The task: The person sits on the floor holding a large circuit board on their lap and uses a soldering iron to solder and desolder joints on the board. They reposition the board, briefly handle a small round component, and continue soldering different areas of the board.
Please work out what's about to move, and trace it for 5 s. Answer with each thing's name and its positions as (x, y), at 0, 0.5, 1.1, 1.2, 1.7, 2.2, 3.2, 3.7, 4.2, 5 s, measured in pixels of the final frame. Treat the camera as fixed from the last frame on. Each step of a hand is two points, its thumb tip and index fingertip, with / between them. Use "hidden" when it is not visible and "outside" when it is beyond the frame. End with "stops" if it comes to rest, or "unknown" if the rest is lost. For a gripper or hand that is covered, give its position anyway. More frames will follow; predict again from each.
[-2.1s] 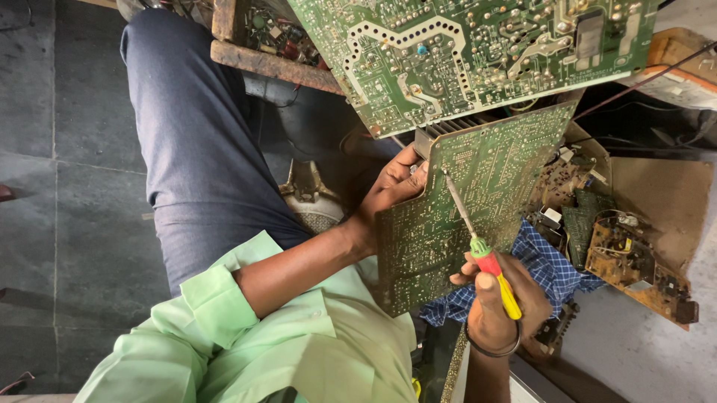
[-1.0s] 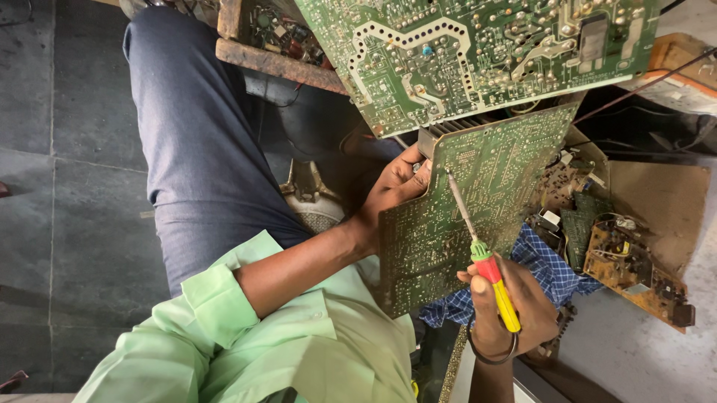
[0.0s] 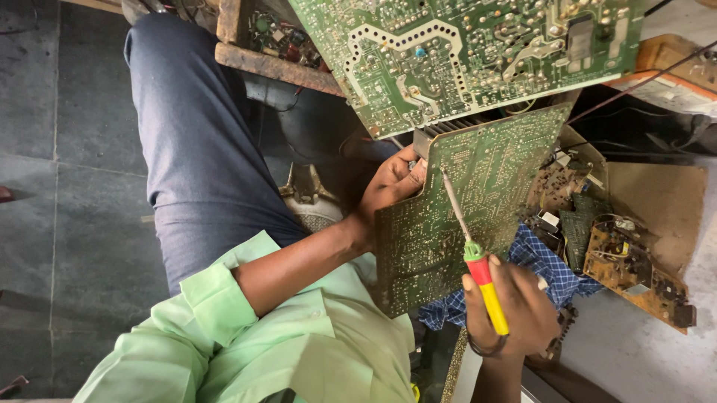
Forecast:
red and yellow soldering iron: (477, 265) (506, 252) (511, 240) (520, 233) (547, 214) (553, 210) (549, 213) (544, 219) (531, 230) (529, 232)
right hand: (469, 278)/(493, 252) (510, 271)/(508, 241) (516, 258)/(514, 222) (528, 253)/(524, 214) (549, 234)/(554, 201) (558, 228)/(562, 194) (549, 231)/(557, 200) (545, 237)/(552, 205) (534, 252)/(538, 219) (537, 252)/(533, 216)

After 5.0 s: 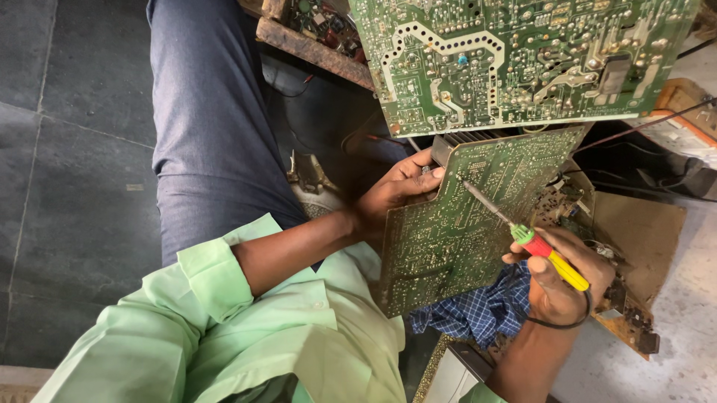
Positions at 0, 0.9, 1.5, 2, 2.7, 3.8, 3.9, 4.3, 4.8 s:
red and yellow soldering iron: (533, 243) (534, 248) (521, 266) (534, 251) (531, 243) (527, 262) (535, 263) (528, 248) (530, 239)
right hand: (540, 262)/(537, 228) (532, 263)/(539, 236) (515, 280)/(542, 254) (531, 267)/(538, 239) (535, 260)/(532, 235) (521, 275)/(546, 250) (525, 276)/(548, 250) (533, 270)/(537, 238) (533, 259)/(536, 229)

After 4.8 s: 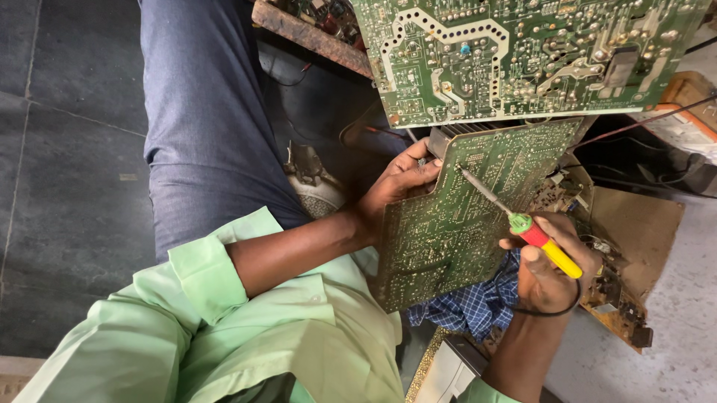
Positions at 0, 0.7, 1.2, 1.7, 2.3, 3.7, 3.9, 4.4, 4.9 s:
red and yellow soldering iron: (531, 232) (553, 222) (553, 219) (553, 222) (548, 225) (535, 236) (536, 240) (529, 251) (519, 259)
right hand: (533, 252)/(537, 222) (563, 241)/(559, 211) (561, 238)/(557, 208) (557, 238)/(557, 210) (556, 245)/(553, 215) (541, 257)/(540, 224) (538, 261)/(541, 227) (520, 266)/(545, 235) (515, 272)/(538, 243)

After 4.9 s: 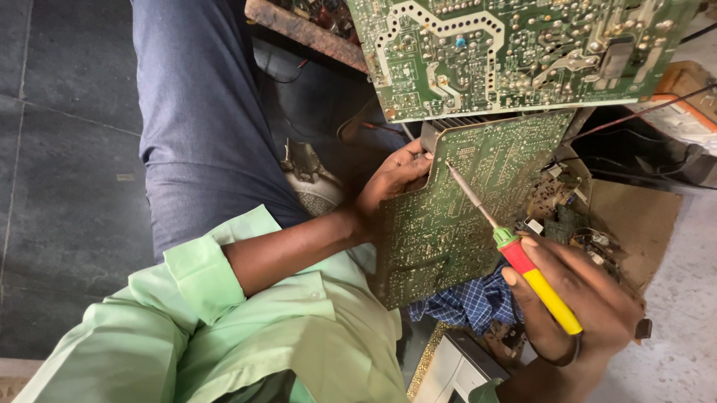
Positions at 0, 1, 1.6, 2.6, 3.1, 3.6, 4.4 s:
red and yellow soldering iron: (514, 252) (534, 228) (542, 218) (535, 216) (532, 210) (541, 198) (540, 218)
right hand: (510, 265)/(533, 236) (540, 252)/(537, 217) (545, 237)/(551, 203) (544, 234)/(540, 205) (541, 229)/(536, 198) (548, 216)/(549, 187) (542, 234)/(555, 193)

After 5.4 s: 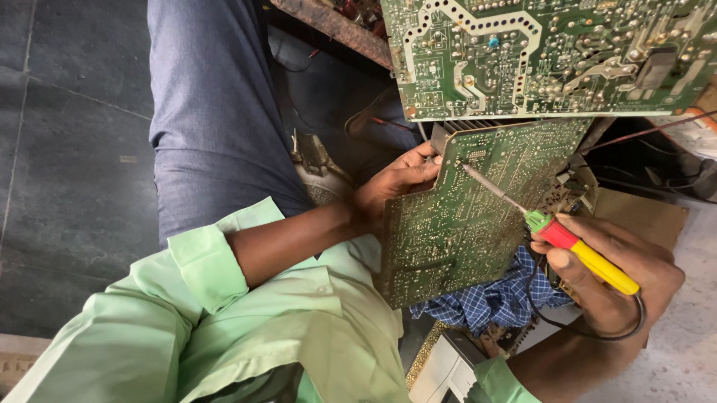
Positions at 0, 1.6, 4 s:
dark green circuit board: (473, 209) (474, 215) (439, 219)
red and yellow soldering iron: (552, 231) (592, 244) hidden
left hand: (438, 163)/(460, 148) (408, 158)/(417, 154) (379, 239)/(376, 198)
right hand: (550, 248)/(567, 209) (573, 261)/(582, 229) outside

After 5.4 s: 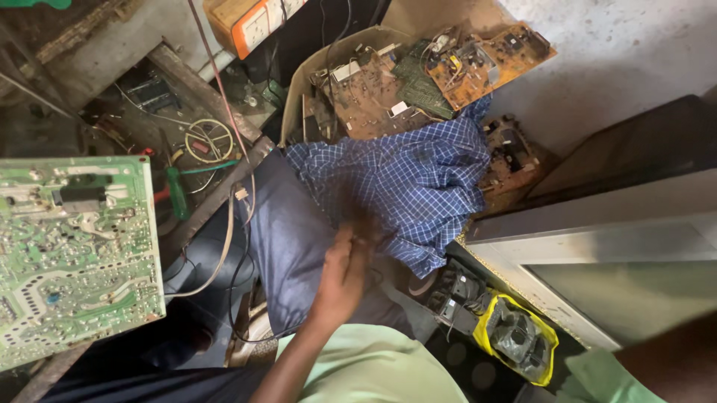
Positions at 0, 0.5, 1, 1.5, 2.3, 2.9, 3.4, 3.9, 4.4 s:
small black capacitor: hidden (371, 241) (356, 239) (302, 247) (214, 268) (152, 303) (118, 359) (123, 345) (135, 334)
left hand: (363, 242)/(368, 230) (378, 251)/(381, 233) (367, 253)/(361, 224) (313, 249)/(324, 247) (222, 262)/(235, 254) (159, 307)/(154, 280) (129, 367)/(118, 345) (134, 354)/(124, 339) (148, 341)/(132, 327)
right hand: (664, 217)/(699, 185) (609, 230)/(661, 207) (612, 248)/(675, 230) (566, 233)/(630, 219) (522, 204)/(561, 186) (204, 107)/(157, 77) outside (180, 5)/outside (172, 347)/(117, 260)

